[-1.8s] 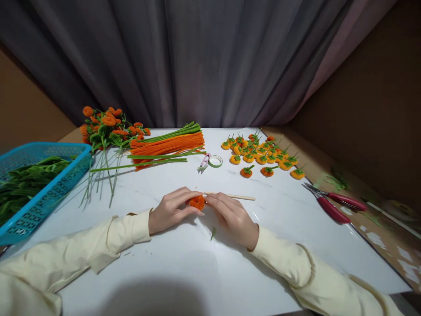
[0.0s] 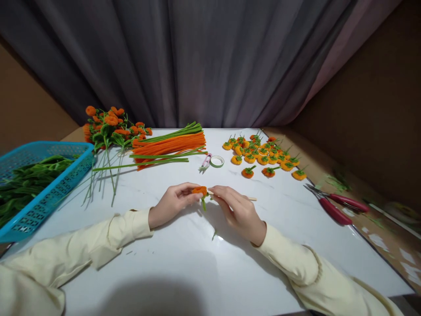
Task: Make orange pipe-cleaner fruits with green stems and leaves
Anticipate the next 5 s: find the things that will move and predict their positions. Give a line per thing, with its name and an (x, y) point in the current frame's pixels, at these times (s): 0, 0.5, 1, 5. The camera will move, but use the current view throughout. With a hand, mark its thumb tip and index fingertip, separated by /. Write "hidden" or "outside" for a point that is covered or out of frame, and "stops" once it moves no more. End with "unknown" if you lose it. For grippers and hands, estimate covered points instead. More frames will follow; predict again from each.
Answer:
orange pipe-cleaner fruit with green stem: (201, 192) (201, 200) (201, 205) (243, 165)
left hand: (202, 195)/(204, 191) (204, 192)/(199, 209) (204, 195)/(197, 208) (195, 197)/(188, 213)
right hand: (218, 200)/(209, 193) (204, 203)/(206, 202) (202, 201)/(206, 204) unknown

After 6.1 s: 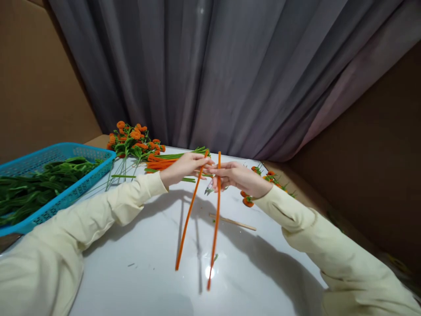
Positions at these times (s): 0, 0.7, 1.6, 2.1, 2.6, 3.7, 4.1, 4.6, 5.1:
orange pipe cleaner: (189, 213) (116, 248) (123, 250) hidden hidden hidden hidden hidden hidden
orange pipe cleaner: (217, 219) (235, 260) (236, 262) (237, 271) (237, 273) (237, 274) (237, 274) (238, 275) (240, 279)
left hand: (212, 160)/(212, 167) (192, 229)/(191, 241) (199, 214)/(191, 227) (197, 220)/(189, 232) (197, 222)/(191, 234) (197, 221)/(191, 234) (197, 221)/(191, 235) (197, 224)/(194, 237) (197, 226)/(189, 236)
right hand: (210, 173)/(209, 177) (204, 229)/(207, 237) (201, 222)/(199, 228) (200, 220)/(199, 230) (199, 221)/(200, 230) (199, 221)/(199, 228) (199, 221)/(200, 228) (200, 221)/(199, 229) (203, 231)/(200, 235)

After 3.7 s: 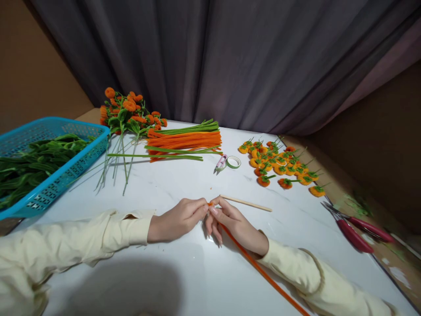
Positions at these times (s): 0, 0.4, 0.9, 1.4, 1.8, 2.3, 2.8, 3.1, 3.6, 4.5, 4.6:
orange pipe cleaner: (258, 267) (258, 267) (259, 268) (261, 272) (268, 280) (268, 277) (273, 285) (279, 292) (270, 279) stops
right hand: (211, 207)/(211, 214) (211, 207)/(211, 213) (211, 207)/(210, 214) (215, 216)/(211, 220) (217, 217)/(208, 218) (216, 217)/(209, 218) (212, 217)/(206, 208) (216, 216)/(206, 206) (213, 214)/(208, 218) stops

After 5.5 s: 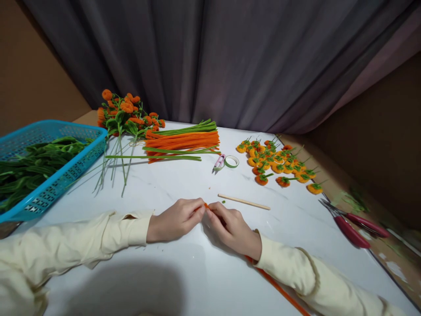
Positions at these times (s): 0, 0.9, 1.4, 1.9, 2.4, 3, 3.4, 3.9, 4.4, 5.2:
orange pipe cleaner: hidden hidden hidden hidden hidden hidden hidden (76, 266) (71, 258) (71, 257)
left hand: (204, 208)/(197, 218) (204, 209)/(196, 222) (202, 216)/(198, 223) (202, 213)/(200, 220) (196, 212)/(202, 215) (193, 213)/(207, 211) (194, 211)/(206, 211) (184, 214)/(205, 209) (195, 212)/(200, 219) (199, 208)/(197, 217)
right hand: (210, 214)/(208, 219) (211, 214)/(207, 219) (211, 216)/(208, 222) (211, 212)/(208, 218) (212, 212)/(208, 217) (213, 214)/(210, 219) (211, 213)/(206, 211) (211, 214)/(206, 214) (209, 218)/(204, 211) (210, 217)/(202, 208)

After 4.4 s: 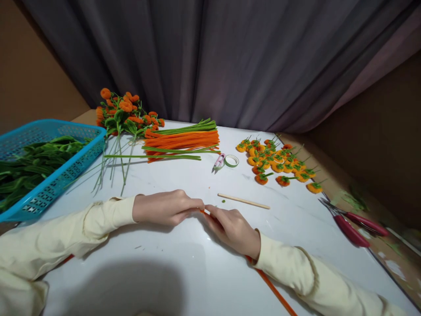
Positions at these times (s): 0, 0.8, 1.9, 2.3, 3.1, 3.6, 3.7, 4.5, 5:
orange pipe cleaner: (261, 273) (261, 273) (262, 273) (263, 273) (264, 273) (265, 273) (265, 273) (264, 273) (266, 259)
left hand: (195, 212)/(200, 218) (198, 207)/(197, 217) (199, 215)/(200, 225) (199, 215)/(199, 226) (199, 219)/(200, 224) (198, 224)/(197, 228) (197, 225)/(195, 229) (196, 227)/(193, 231) (197, 226)/(197, 231)
right hand: (209, 218)/(204, 210) (209, 217)/(202, 208) (209, 222)/(206, 225) (213, 224)/(208, 232) (206, 222)/(204, 227) (209, 225)/(217, 238) (208, 224)/(214, 237) (207, 226)/(213, 237) (212, 222)/(207, 240)

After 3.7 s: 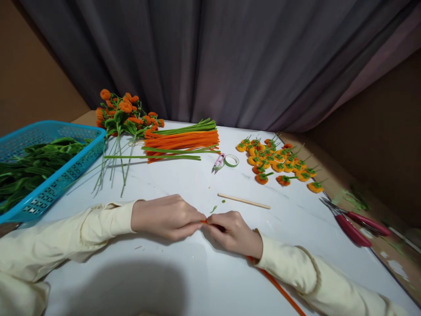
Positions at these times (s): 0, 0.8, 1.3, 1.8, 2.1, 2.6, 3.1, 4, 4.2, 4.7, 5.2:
orange pipe cleaner: (266, 274) (265, 273) (267, 259) (265, 261) (265, 264) (263, 266) (263, 267) (264, 273) stops
left hand: (198, 225)/(195, 229) (196, 227)/(193, 232) (197, 226)/(198, 231) (197, 227)/(199, 231) (196, 226)/(200, 231) (196, 228)/(199, 233) (196, 228)/(199, 232) (202, 235)/(203, 241) (202, 235)/(203, 240) (202, 236)/(204, 241) (202, 238)/(205, 243)
right hand: (209, 224)/(215, 237) (208, 227)/(214, 237) (213, 222)/(208, 240) (214, 224)/(209, 238) (215, 226)/(209, 238) (214, 225)/(208, 239) (214, 228)/(207, 241) (214, 236)/(210, 249) (214, 236)/(209, 249) (211, 237)/(208, 251) (213, 239)/(209, 254)

